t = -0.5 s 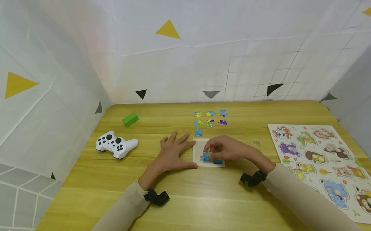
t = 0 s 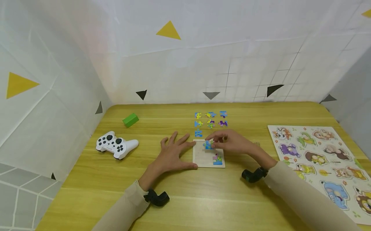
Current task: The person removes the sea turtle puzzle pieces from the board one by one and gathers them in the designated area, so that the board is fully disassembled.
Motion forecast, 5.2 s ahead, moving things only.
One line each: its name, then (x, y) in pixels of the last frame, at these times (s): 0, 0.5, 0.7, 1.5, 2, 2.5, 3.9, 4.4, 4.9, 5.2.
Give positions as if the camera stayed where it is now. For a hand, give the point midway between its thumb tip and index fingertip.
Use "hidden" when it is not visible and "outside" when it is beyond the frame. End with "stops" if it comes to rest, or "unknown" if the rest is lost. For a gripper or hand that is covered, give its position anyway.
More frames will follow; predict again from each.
blue and green jigsaw piece: (208, 146) (210, 135) stops
right hand: (213, 144) (215, 134) (215, 133) (215, 133) (216, 134) (216, 134) (217, 147) (217, 155) (218, 162) (218, 163)

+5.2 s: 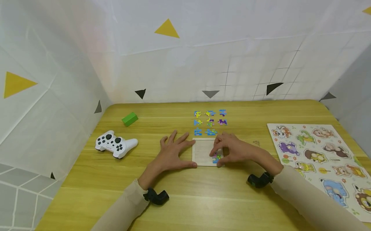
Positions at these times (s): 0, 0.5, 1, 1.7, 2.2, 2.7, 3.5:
blue, green and pink corner jigsaw piece: (217, 158) (217, 158) (217, 158) (216, 157) (219, 150) (225, 137) (224, 133)
right hand: (218, 162) (218, 161) (218, 162) (218, 160) (221, 152) (226, 138) (226, 134)

